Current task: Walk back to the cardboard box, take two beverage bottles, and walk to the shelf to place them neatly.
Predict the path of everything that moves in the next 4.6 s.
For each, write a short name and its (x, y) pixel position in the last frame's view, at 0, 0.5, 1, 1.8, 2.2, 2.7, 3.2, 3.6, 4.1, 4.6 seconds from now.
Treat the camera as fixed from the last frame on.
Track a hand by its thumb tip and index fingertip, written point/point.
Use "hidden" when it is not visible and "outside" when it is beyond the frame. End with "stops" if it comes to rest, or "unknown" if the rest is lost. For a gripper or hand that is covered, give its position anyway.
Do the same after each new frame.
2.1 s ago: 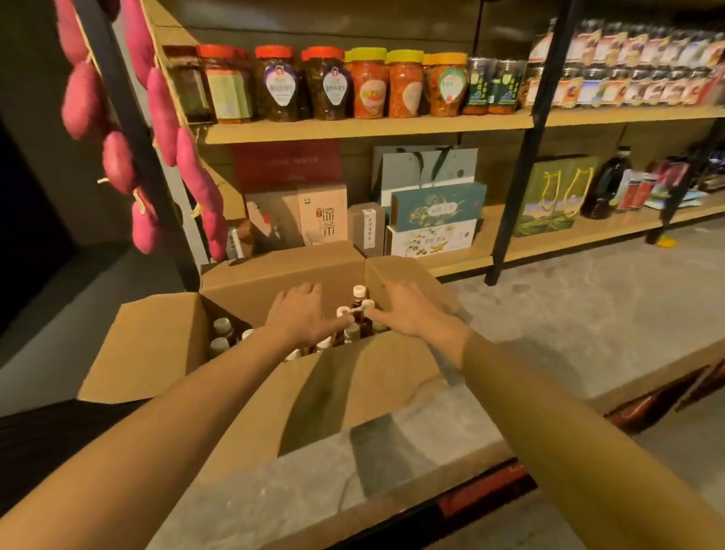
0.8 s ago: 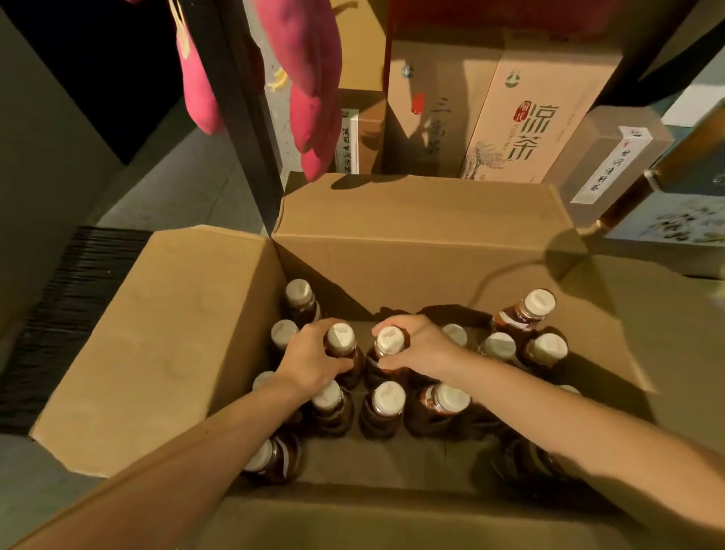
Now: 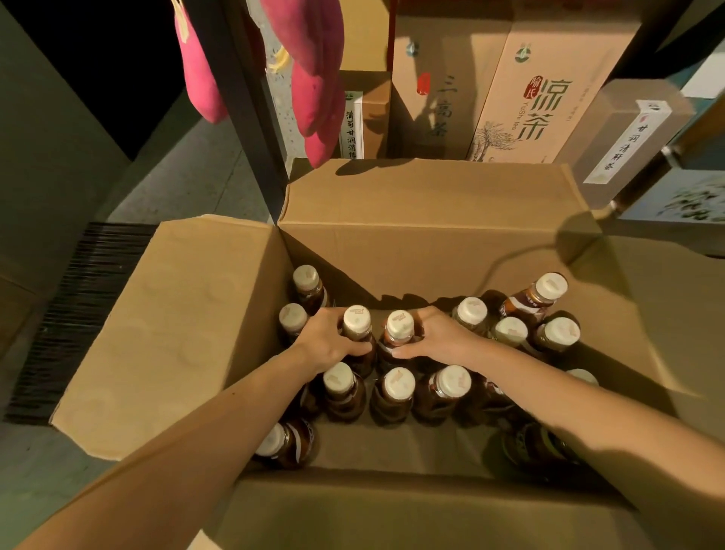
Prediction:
Nescafe coffee bottle: (359, 338) (313, 285) hidden hidden hidden hidden hidden hidden outside outside
Nescafe coffee bottle: (398, 340) (383, 288) hidden hidden hidden hidden hidden outside outside outside
left hand: (370, 346)/(365, 317) (335, 266)/(331, 233) unknown
right hand: (388, 353)/(381, 328) (367, 288)/(358, 252) unknown

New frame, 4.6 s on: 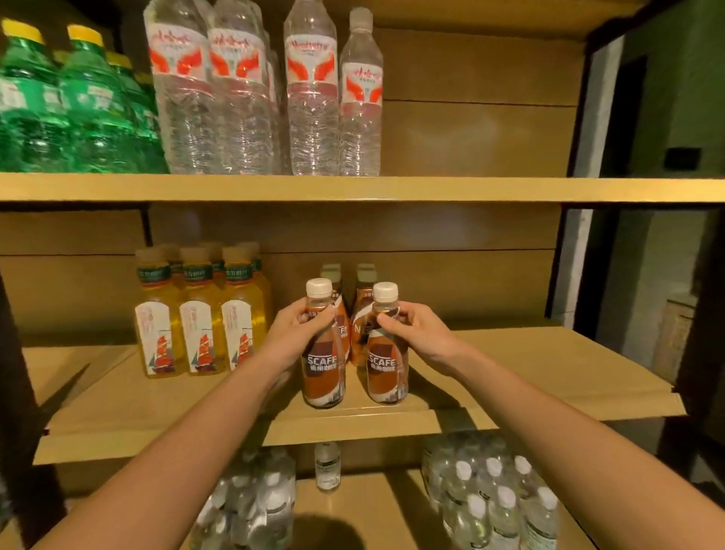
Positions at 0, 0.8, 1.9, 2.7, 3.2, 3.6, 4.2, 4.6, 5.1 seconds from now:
Nescafe coffee bottle: (323, 346) (328, 342) (332, 332) (330, 331) (330, 331) hidden hidden hidden hidden
Nescafe coffee bottle: (386, 344) (377, 336) (370, 330) (369, 329) (369, 329) hidden hidden hidden hidden
left hand: (336, 309)/(332, 297) (347, 388)/(315, 360) (351, 375)/(328, 356) (350, 361)/(305, 337) (722, 539)/(639, 432) unknown
right hand: (374, 317)/(367, 312) (349, 378)/(393, 350) (356, 369)/(371, 373) (379, 355)/(414, 324) outside unknown

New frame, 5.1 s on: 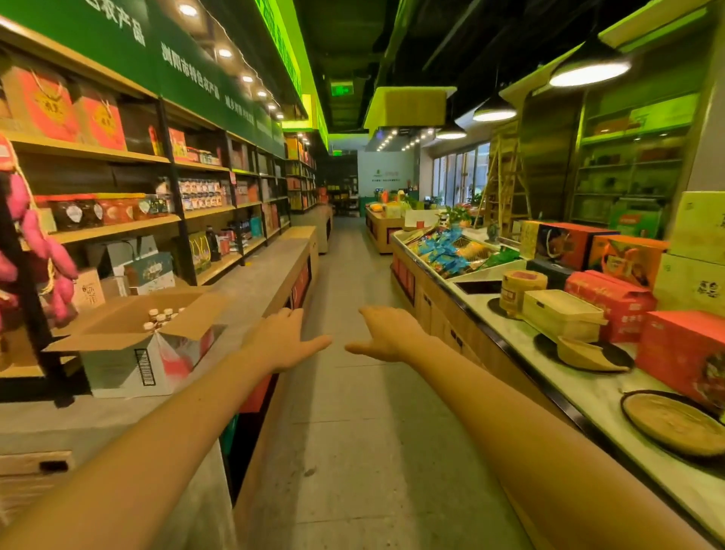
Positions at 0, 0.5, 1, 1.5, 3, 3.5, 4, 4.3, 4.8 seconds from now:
Nescafe coffee bottle: hidden hidden hidden (183, 291) (151, 344) (146, 337) (122, 290) (120, 277) (163, 282)
Nescafe coffee bottle: hidden hidden hidden (190, 286) (162, 335) (158, 331) (124, 287) (112, 268) (127, 273)
left hand: (334, 334)/(304, 315) (289, 273)/(266, 263) (238, 261)/(220, 255) (185, 273)/(160, 274) (161, 331)/(153, 336) (151, 325)/(146, 326) (119, 276)/(111, 278) (122, 258)/(107, 261) (163, 252)/(154, 254)
right hand: (342, 345)/(362, 314) (312, 271)/(320, 260) (250, 260)/(254, 249) (192, 273)/(186, 268) (167, 330)/(155, 334) (161, 323)/(150, 328) (123, 276)/(113, 278) (119, 252)/(107, 255) (145, 242)/(139, 249)

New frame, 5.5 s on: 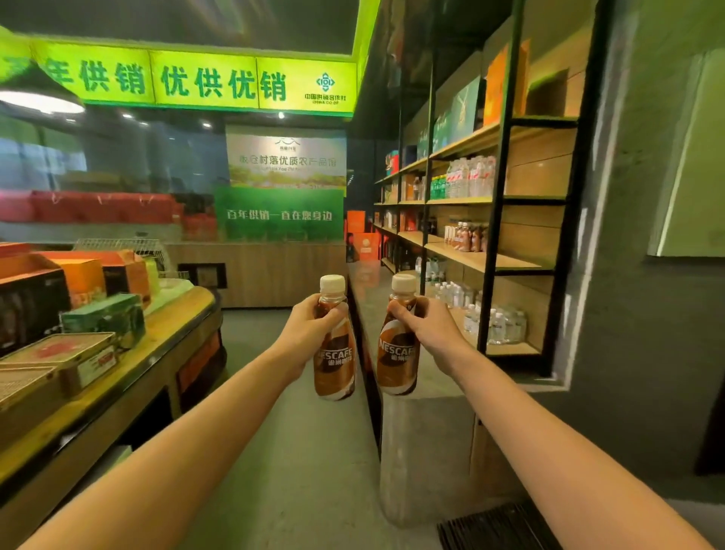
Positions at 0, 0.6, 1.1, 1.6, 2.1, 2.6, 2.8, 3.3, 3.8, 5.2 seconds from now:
Nescafe coffee bottle: (333, 338) (314, 274) (324, 252) (370, 250) (421, 239) (452, 233) (455, 232) (460, 237) (470, 242) (492, 242)
Nescafe coffee bottle: (399, 336) (348, 270) (348, 255) (391, 252) (434, 241) (450, 232) (453, 232) (457, 234) (465, 238) (483, 237)
left hand: (346, 304)/(345, 298) (319, 254)/(319, 251) (327, 239)/(329, 237) (373, 238)/(376, 238) (423, 229)/(427, 229) (455, 222)/(462, 222) (460, 222)/(467, 222) (465, 230)/(470, 229) (462, 250)/(469, 248) (484, 253)/(485, 254)
right hand: (389, 300)/(390, 304) (339, 249)/(340, 249) (342, 240)/(344, 241) (386, 239)/(390, 241) (432, 232)/(436, 234) (459, 226)/(464, 227) (463, 227)/(468, 228) (468, 231)/(472, 233) (463, 251)/(476, 253) (484, 252)/(500, 252)

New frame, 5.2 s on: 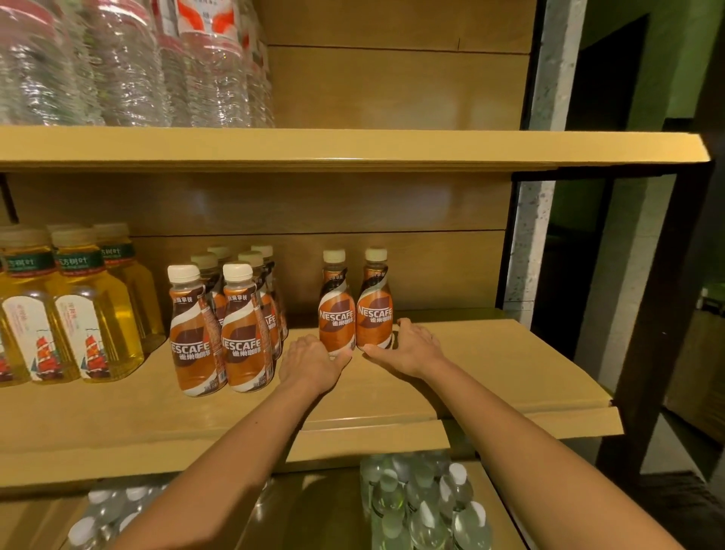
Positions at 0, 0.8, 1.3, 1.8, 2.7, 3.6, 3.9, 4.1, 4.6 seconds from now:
Nescafe coffee bottle: (375, 302) (405, 351) hidden hidden hidden hidden hidden hidden hidden
left hand: (350, 349)/(321, 348) outside unknown
right hand: (364, 346)/(395, 324) outside unknown

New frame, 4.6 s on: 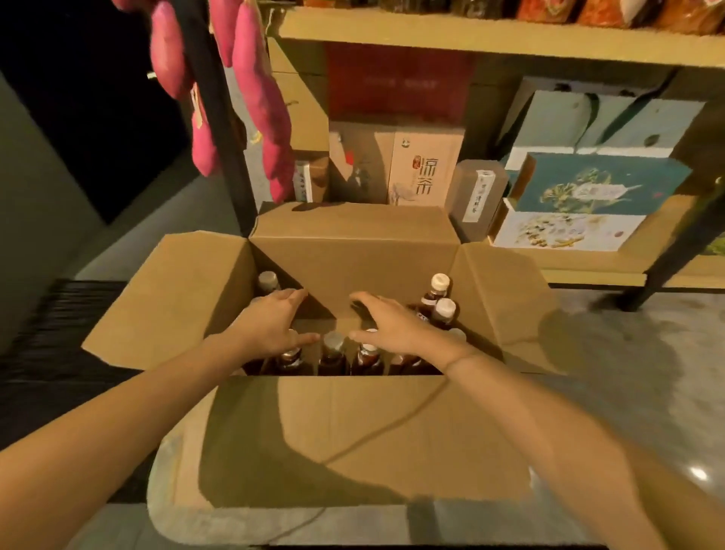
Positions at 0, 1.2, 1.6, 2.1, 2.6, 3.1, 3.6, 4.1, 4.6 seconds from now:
Nescafe coffee bottle: (290, 361) (297, 360) (298, 360) (273, 313) (89, 251) hidden hidden hidden hidden
Nescafe coffee bottle: (332, 354) (331, 358) (332, 356) (319, 318) (186, 219) hidden hidden hidden hidden
left hand: (321, 334)/(309, 285) (306, 366)/(305, 343) (309, 366)/(307, 348) (290, 303)/(290, 293) (79, 202)/(88, 196) unknown
right hand: (347, 334)/(348, 294) (326, 365)/(319, 351) (323, 362)/(322, 351) (313, 314)/(318, 297) (142, 183)/(134, 168) unknown

